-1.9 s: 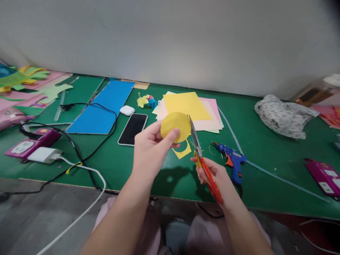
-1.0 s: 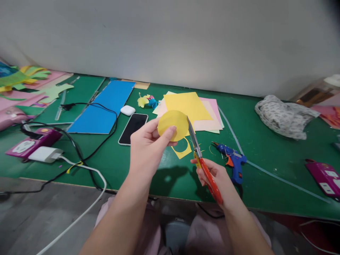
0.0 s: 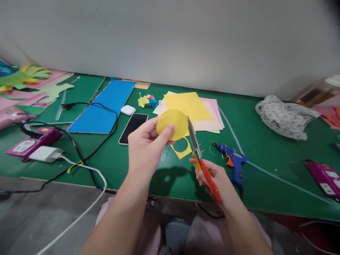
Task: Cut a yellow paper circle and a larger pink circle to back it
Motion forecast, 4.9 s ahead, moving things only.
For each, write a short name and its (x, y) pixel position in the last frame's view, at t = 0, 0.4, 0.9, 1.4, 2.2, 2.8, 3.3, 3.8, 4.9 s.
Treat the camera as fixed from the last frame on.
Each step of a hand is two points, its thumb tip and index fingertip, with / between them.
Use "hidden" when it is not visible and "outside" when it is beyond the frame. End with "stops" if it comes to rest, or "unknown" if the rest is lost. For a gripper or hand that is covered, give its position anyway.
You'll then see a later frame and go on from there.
yellow paper circle: (172, 125) (175, 126) (175, 127) (173, 126) (170, 125) (168, 125) (168, 125) (184, 131) (182, 124)
scissors with red and yellow handles: (200, 158) (200, 158) (200, 158) (200, 158) (200, 159) (199, 160) (201, 157) (210, 152) (202, 154)
left hand: (173, 127)/(169, 117) (178, 128)/(174, 120) (177, 129)/(174, 119) (173, 127)/(168, 115) (171, 124)/(165, 114) (168, 124)/(163, 113) (169, 124)/(165, 117) (183, 128)/(181, 129) (186, 129)/(183, 127)
right hand: (191, 170)/(188, 162) (192, 171)/(187, 161) (194, 170)/(188, 162) (195, 169)/(188, 165) (191, 172)/(188, 167) (191, 172)/(189, 168) (194, 169)/(189, 163) (207, 158)/(195, 155) (196, 161)/(190, 155)

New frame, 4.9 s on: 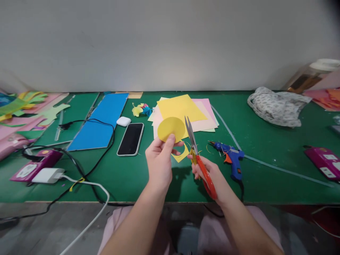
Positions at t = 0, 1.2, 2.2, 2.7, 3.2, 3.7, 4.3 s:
yellow paper circle: (172, 130) (194, 150) (196, 156) (171, 132) (174, 134) (169, 134) (167, 135)
scissors with red and yellow handles: (196, 155) (217, 146) (218, 148) (206, 153) (194, 161) (192, 162) (188, 164)
left hand: (175, 135)/(173, 132) (185, 149)/(198, 145) (200, 155)/(197, 145) (173, 133)/(170, 130) (178, 135)/(176, 133) (175, 134)/(171, 131) (171, 135)/(169, 133)
right hand: (190, 163)/(186, 158) (212, 152)/(203, 157) (200, 160)/(202, 150) (198, 161)/(193, 152) (184, 170)/(181, 161) (182, 172)/(180, 163) (177, 173)/(177, 166)

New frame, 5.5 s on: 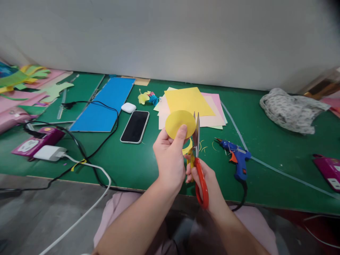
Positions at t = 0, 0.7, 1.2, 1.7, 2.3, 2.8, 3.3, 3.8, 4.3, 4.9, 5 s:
yellow paper circle: (181, 125) (180, 124) (180, 124) (180, 124) (180, 123) (179, 122) (178, 121) (178, 121) (177, 120) stops
left hand: (186, 126)/(183, 123) (186, 125)/(183, 123) (186, 126)/(182, 122) (187, 124)/(183, 124) (186, 125)/(182, 121) (185, 123)/(181, 120) (184, 123)/(180, 119) (184, 121)/(180, 117) (184, 120)/(179, 116) stops
right hand: (186, 164)/(183, 158) (185, 165)/(182, 159) (185, 166)/(183, 161) (186, 166)/(182, 162) (187, 166)/(182, 162) (186, 166)/(182, 162) (186, 166)/(182, 163) stops

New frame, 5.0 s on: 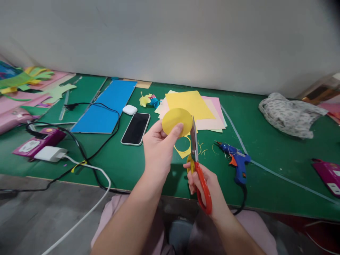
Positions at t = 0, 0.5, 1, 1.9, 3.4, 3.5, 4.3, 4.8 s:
yellow paper circle: (177, 123) (176, 122) (175, 122) (174, 121) (184, 127) (183, 127) (185, 127) (182, 126)
left hand: (184, 123)/(179, 119) (182, 123)/(178, 119) (182, 123)/(177, 118) (180, 123)/(173, 115) (190, 130)/(184, 120) (190, 129)/(183, 119) (191, 131)/(185, 120) (189, 129)/(180, 116)
right hand: (186, 170)/(182, 168) (185, 171)/(183, 169) (186, 170)/(183, 169) (184, 172)/(183, 171) (195, 168)/(185, 162) (193, 168)/(185, 162) stops

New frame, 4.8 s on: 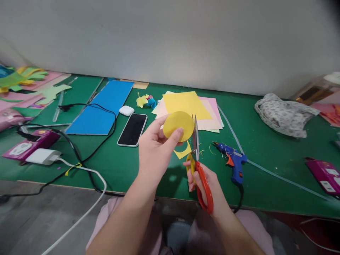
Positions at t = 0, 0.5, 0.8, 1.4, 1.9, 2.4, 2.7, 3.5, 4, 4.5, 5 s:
yellow paper circle: (178, 127) (178, 126) (177, 125) (176, 124) (175, 124) (173, 123) (171, 123) (169, 122) (170, 123) (173, 125) (172, 125)
left hand: (185, 130)/(176, 117) (184, 129)/(174, 116) (183, 129)/(173, 115) (181, 127)/(170, 113) (180, 127)/(169, 113) (177, 126)/(166, 111) (176, 125)/(164, 109) (172, 124)/(160, 107) (177, 126)/(161, 106) (178, 129)/(165, 107) (177, 129)/(164, 107)

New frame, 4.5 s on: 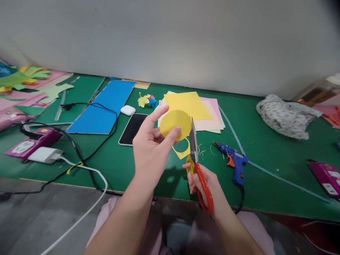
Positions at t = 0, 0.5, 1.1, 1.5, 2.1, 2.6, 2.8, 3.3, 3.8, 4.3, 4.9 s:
yellow paper circle: (175, 125) (174, 125) (173, 124) (171, 123) (169, 123) (173, 125) (173, 125) (173, 125) (165, 121) (169, 124) (168, 125)
left hand: (180, 129)/(167, 107) (179, 129)/(166, 107) (178, 126)/(164, 106) (177, 126)/(163, 106) (175, 124)/(159, 106) (182, 128)/(160, 103) (181, 129)/(161, 103) (182, 129)/(163, 104) (174, 125)/(148, 100) (178, 127)/(157, 102) (178, 128)/(156, 101)

